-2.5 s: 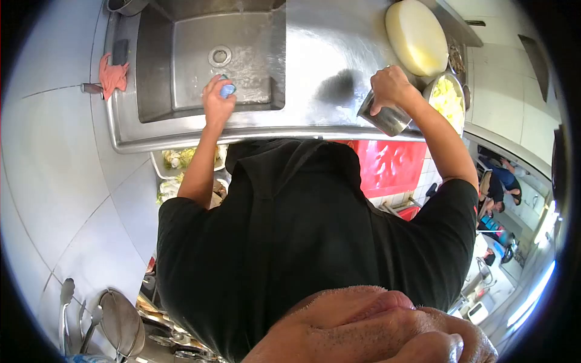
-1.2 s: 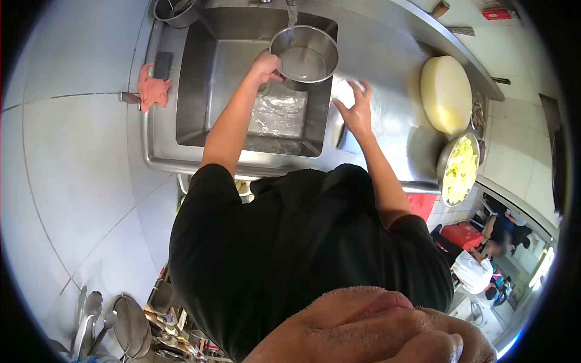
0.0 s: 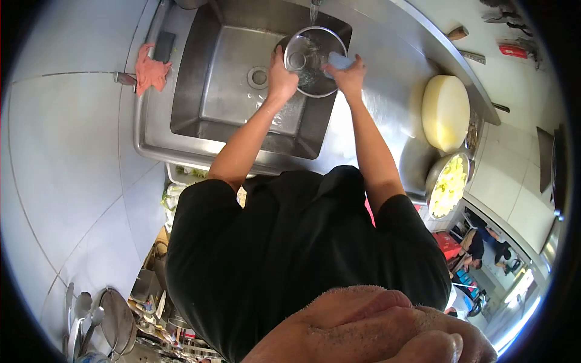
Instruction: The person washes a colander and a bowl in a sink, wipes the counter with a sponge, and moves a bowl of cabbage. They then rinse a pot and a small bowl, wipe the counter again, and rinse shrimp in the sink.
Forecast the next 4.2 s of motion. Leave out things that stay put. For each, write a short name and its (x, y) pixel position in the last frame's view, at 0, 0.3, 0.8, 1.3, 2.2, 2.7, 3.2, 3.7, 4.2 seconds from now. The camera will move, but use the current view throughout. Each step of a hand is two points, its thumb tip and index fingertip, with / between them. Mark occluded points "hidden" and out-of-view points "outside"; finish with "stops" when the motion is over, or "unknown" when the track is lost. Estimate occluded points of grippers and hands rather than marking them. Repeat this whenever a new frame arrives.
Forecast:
stainless steel pot: (315, 62) (310, 71) (297, 56) (272, 81) (304, 63) (337, 84) (387, 71) (370, 113) (366, 112)
blue sponge: (339, 62) (310, 40) (327, 57) (242, 10) outside outside outside hidden hidden
left hand: (291, 70)/(280, 46) (285, 69)/(277, 46) (267, 60)/(260, 40) (255, 91)/(250, 80) (280, 55)/(283, 51) (331, 11)/(333, 11) outside outside (319, 55)/(318, 55)
right hand: (333, 64)/(359, 58) (316, 44)/(313, 29) (319, 51)/(333, 47) outside/(240, 3) (317, 93)/(328, 87) (358, 81)/(364, 88) (416, 58)/(420, 79) (406, 131)/(390, 133) (404, 151)/(380, 136)

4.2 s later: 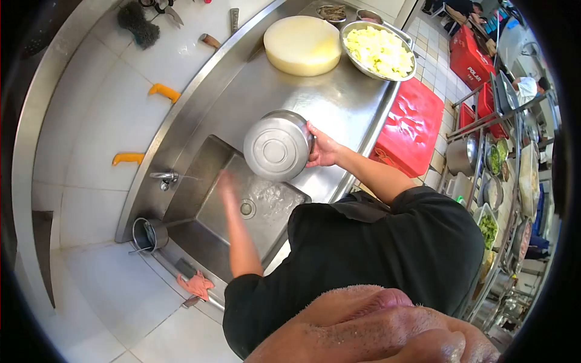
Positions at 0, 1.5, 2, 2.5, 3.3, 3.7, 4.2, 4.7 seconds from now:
stainless steel pot: (278, 146) (234, 119) (215, 123) (203, 132) stops
curved chrome faucet spout: (163, 175) (163, 175) (163, 175) (152, 153) (159, 149) stops
large metal bowl of chopped cabbage: (379, 51) (379, 51) (379, 51) (379, 51) (379, 51) (381, 54) (390, 68) (430, 103)
left hand: (224, 173)/(227, 171) (162, 184)/(164, 183) (175, 181)/(175, 175) (174, 138)/(172, 138) (234, 193)/(227, 191) (319, 135)/(312, 132) (370, 94)/(368, 95) (363, 94)/(356, 88)
right hand: (312, 121)/(297, 142) (248, 137)/(245, 133) (224, 141)/(223, 137) (213, 150)/(212, 148) (354, 118)/(352, 119) (399, 70)/(388, 76) (417, 90)/(411, 88) (443, 133)/(438, 131)

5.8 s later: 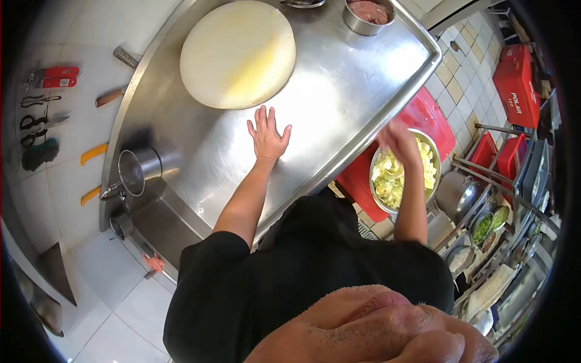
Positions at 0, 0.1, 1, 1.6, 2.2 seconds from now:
small metal bowl of shrimp: (304, 3) (304, 3) (338, 70) (279, 197) (194, 240)
left hand: (289, 128)/(271, 110) (289, 127)/(271, 109) (290, 128)/(272, 109) (287, 199)/(273, 164) (202, 232)/(185, 224)
right hand: (391, 123)/(382, 130) (361, 53)/(353, 57) (348, 87)/(347, 84) (294, 197)/(296, 190) (202, 237)/(207, 232)

